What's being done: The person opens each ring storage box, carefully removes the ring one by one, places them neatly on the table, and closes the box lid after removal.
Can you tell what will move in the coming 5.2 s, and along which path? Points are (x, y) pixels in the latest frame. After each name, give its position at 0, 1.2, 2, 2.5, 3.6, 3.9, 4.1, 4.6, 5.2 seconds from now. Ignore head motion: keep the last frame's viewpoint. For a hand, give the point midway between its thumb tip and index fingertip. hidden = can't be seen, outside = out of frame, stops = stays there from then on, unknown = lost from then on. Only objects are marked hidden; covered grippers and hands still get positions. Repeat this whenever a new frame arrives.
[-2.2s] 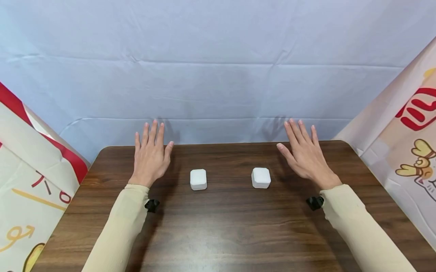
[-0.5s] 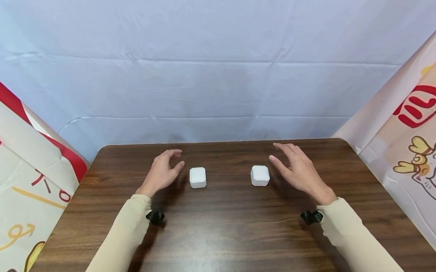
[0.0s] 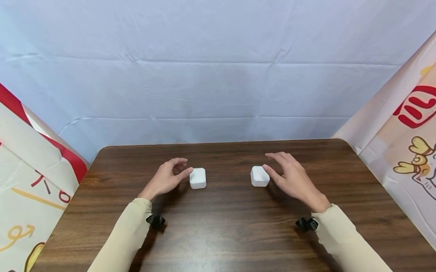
left hand: (195, 165) (200, 180) stops
right hand: (270, 161) (246, 175) (220, 179) (214, 178) (205, 176) (204, 177) stops

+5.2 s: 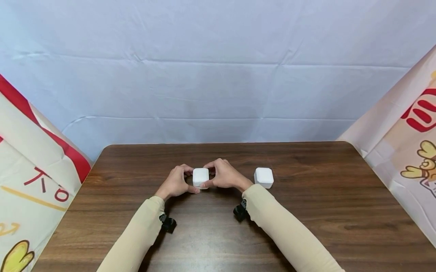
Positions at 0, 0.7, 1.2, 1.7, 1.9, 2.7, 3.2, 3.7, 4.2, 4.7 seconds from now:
right hand: (206, 180) (207, 177) (208, 175) (207, 174) (207, 172) (207, 170) (208, 168) (207, 168) (210, 165) (214, 164)

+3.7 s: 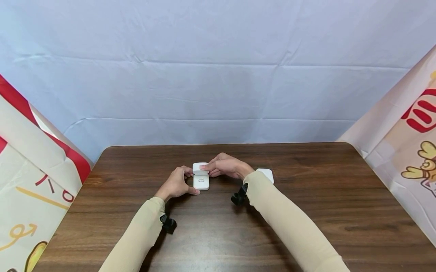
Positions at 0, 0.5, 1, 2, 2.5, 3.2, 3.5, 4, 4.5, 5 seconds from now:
right hand: (207, 169) (210, 166) (214, 165) (214, 179) (211, 180) stops

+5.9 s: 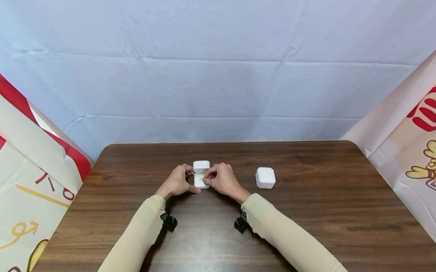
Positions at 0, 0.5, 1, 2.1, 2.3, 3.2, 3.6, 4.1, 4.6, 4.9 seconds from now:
silver ring: (202, 179) (202, 179) (203, 179) (209, 184) (210, 188) (208, 200) stops
right hand: (210, 179) (210, 179) (210, 179) (216, 185) (217, 189) (215, 201) stops

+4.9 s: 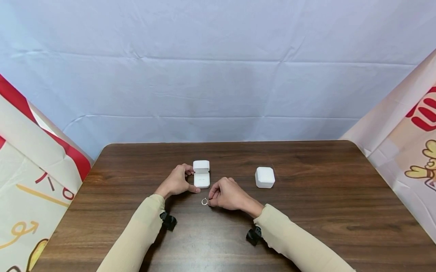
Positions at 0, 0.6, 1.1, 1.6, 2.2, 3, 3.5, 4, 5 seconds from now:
right hand: (215, 201) (215, 188) (215, 176) (214, 169) (212, 165) (210, 163) (210, 164) (208, 166) (209, 170)

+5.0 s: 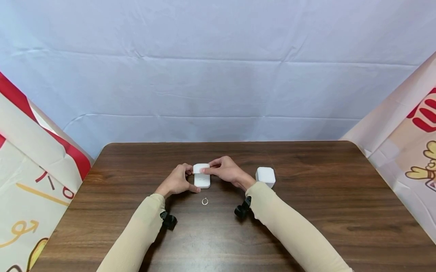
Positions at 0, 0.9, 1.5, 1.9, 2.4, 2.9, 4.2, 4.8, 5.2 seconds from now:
left hand: (205, 182) (205, 181) (205, 181) (205, 181) (205, 181) (205, 180) (219, 172) (238, 171) (248, 173)
right hand: (209, 170) (209, 171) (209, 174) (208, 176) (209, 178) (209, 178) (243, 166) (272, 168) (280, 172)

